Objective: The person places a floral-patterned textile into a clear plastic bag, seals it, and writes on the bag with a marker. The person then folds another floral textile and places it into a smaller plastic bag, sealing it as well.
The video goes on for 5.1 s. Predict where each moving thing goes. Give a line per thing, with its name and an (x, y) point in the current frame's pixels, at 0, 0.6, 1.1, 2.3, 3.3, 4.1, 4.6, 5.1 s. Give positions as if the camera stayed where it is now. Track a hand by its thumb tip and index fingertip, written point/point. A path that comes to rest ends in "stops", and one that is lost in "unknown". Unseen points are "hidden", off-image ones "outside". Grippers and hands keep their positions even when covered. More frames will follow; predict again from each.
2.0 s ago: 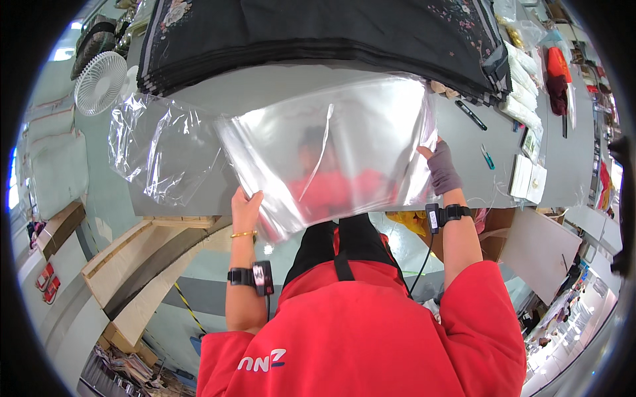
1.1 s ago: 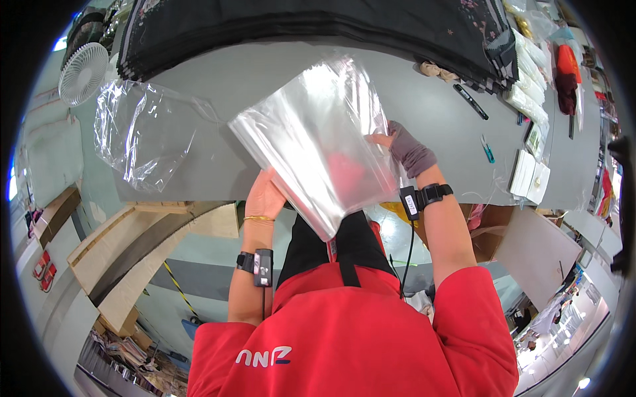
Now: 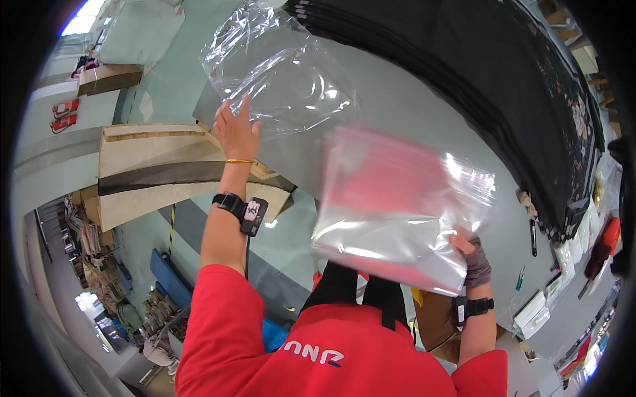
stack of clear plastic bags: (397, 210) (367, 176) (366, 160) (351, 137) (352, 165) (381, 186) (399, 145) (392, 190)
large crinkled clear plastic bag: (276, 71) (278, 86) (283, 82) (258, 96) (284, 86) (294, 127) (382, 97) (364, 114)
left hand: (253, 114)/(243, 98) (280, 144)/(283, 128) (280, 156)/(276, 155) (292, 163)/(288, 161) (287, 157)/(289, 153) (419, 130)/(406, 124) (393, 249)/(399, 242) (407, 245)/(412, 229)
right hand: (449, 237)/(449, 235) (426, 210)/(419, 208) (419, 199)/(410, 196) (396, 176)/(390, 173) (391, 213)/(382, 214) (404, 231)/(400, 229) (410, 211)/(399, 207) (419, 240)/(408, 236)

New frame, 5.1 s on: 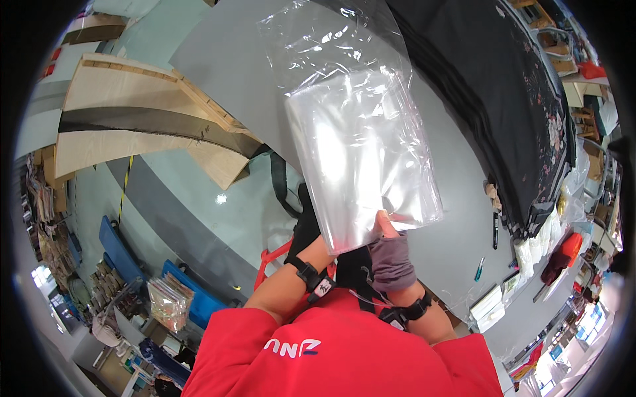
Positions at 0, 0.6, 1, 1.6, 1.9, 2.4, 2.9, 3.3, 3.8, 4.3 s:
stack of clear plastic bags: (363, 157) (345, 128) (335, 97) (340, 94) (347, 93) (348, 109) stops
large crinkled clear plastic bag: (343, 84) (349, 121) (353, 127) (348, 129) (354, 130) (359, 134) stops
black marker: (496, 230) (496, 230) (496, 230) (496, 230) (496, 230) (473, 249) (437, 201) (392, 146) (375, 103) (357, 121)
left hand: (370, 219)/(375, 204) (363, 250)/(370, 233) (358, 255)/(361, 250) (342, 152)/(358, 129) (350, 161)/(361, 140) (441, 256)/(445, 237) (419, 233)/(418, 248) (382, 192)/(388, 208) (356, 173)/(345, 165) (354, 171)/(343, 162)
right hand: (385, 212)/(373, 209) (374, 174)/(357, 169) (357, 149)/(352, 148) (413, 308)/(428, 302) (494, 268)/(495, 270) (461, 252)/(465, 248) (416, 212)/(416, 216) (384, 158)/(386, 172) (367, 112)/(367, 104) (352, 129)/(353, 123)

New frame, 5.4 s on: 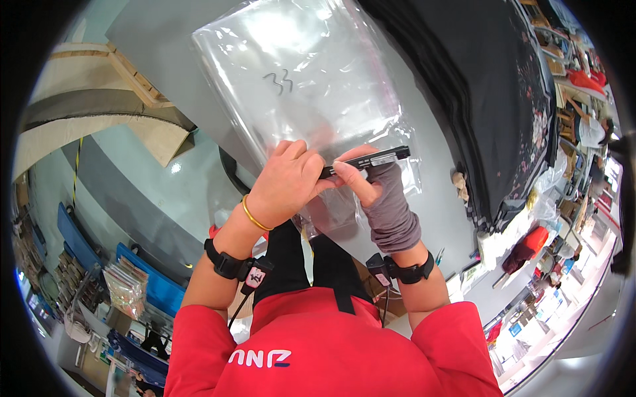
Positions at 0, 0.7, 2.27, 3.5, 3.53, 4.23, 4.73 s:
stack of clear plastic bags: (293, 79) (293, 79) (292, 77) (291, 93) (289, 99) (275, 210) (408, 88)
large crinkled clear plastic bag: (308, 109) (308, 109) (296, 91) (297, 96) (295, 101) (287, 207) (414, 86)
black marker: (366, 162) (425, 245) hidden hidden hidden hidden hidden
left hand: (330, 187)/(317, 169) (412, 244)/(410, 237) (251, 163)/(261, 173) (253, 150)/(225, 136) (250, 162)/(222, 149) (224, 256)/(220, 251) (240, 279)/(233, 271)
right hand: (341, 166)/(340, 166) (432, 239)/(422, 251) (392, 101)/(394, 109) (351, 93)/(370, 78) (348, 102)/(362, 91) (304, 198)/(302, 196) (438, 125)/(427, 118)

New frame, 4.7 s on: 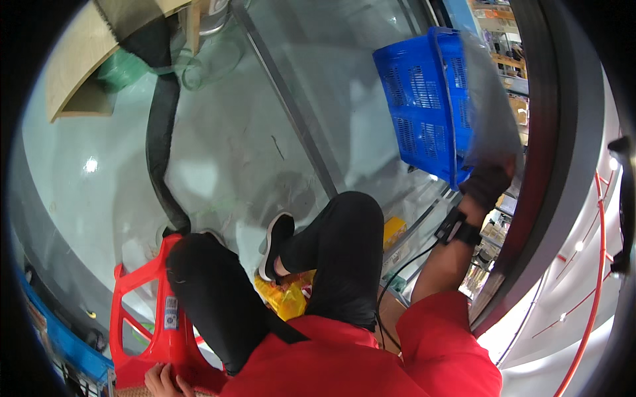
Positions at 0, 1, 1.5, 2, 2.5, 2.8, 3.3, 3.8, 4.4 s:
beige fabric strip: (534, 226) (534, 226) (534, 226) (511, 221) (425, 324) outside hidden hidden outside
bundle of small gold-printed plastic bags: hidden hidden (509, 290) (509, 290) (509, 290) (509, 290) (499, 283) (522, 309) (544, 316)
left hand: (181, 375)/(165, 362) (177, 351)/(165, 340) (93, 289)/(100, 279) unknown
right hand: (508, 155)/(497, 145) (254, 194)/(250, 195) (487, 284)/(468, 269) (488, 199)/(486, 193) outside outside (452, 354)/(451, 350) (521, 308)/(520, 308) (536, 324)/(529, 334)

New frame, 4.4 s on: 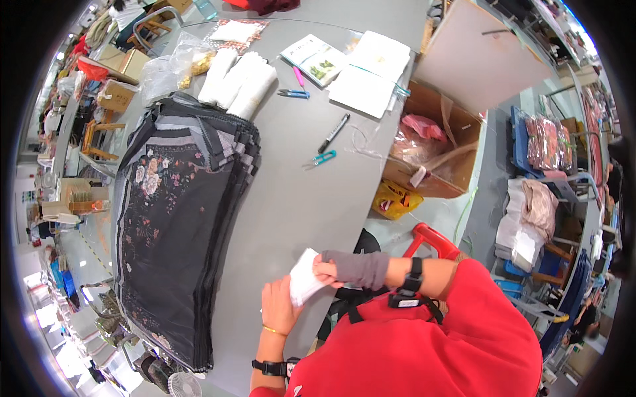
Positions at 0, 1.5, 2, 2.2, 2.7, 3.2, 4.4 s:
bundle of small gold-printed plastic bags: (306, 276) (272, 311) (279, 302) (284, 301) (316, 327) (309, 344) (284, 364)
left hand: (300, 302)/(288, 278) (288, 320)/(269, 313) (293, 308)/(274, 307) (302, 298)/(274, 308) (319, 334)/(298, 329) (313, 345)/(294, 346) (287, 363)/(277, 349)
right hand: (314, 273)/(323, 279) (392, 266)/(395, 264) (390, 235)/(393, 228) (343, 280)/(324, 274) (322, 324)/(303, 319) (311, 340)/(297, 328) (281, 371)/(267, 356)

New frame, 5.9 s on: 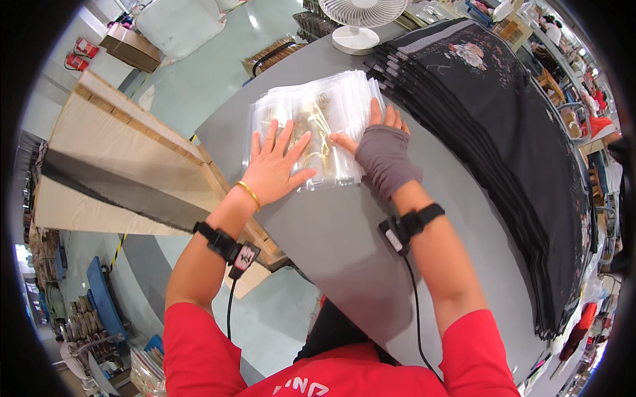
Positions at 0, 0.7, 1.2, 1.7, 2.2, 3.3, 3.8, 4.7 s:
green plastic string: hidden (310, 257) (288, 276) (253, 305) (192, 278) (189, 196) (196, 298) hidden
black floral scarf: (517, 144) (517, 144) (517, 144) (517, 144) (517, 144) (517, 144) (517, 144) (521, 178)
left hand: (312, 172)/(305, 136) (287, 299)/(289, 295) (300, 282)/(300, 281) (276, 341)/(283, 334) (136, 324)/(138, 325) (197, 234)/(200, 225) (432, 277)/(441, 288) (501, 230)/(495, 236)
right hand: (345, 139)/(379, 101) (377, 296)/(387, 257) (349, 307)/(350, 264) (269, 332)/(253, 306) (242, 252)/(259, 253) (227, 185)/(238, 186) (350, 357)/(336, 328) (556, 323)/(554, 325)

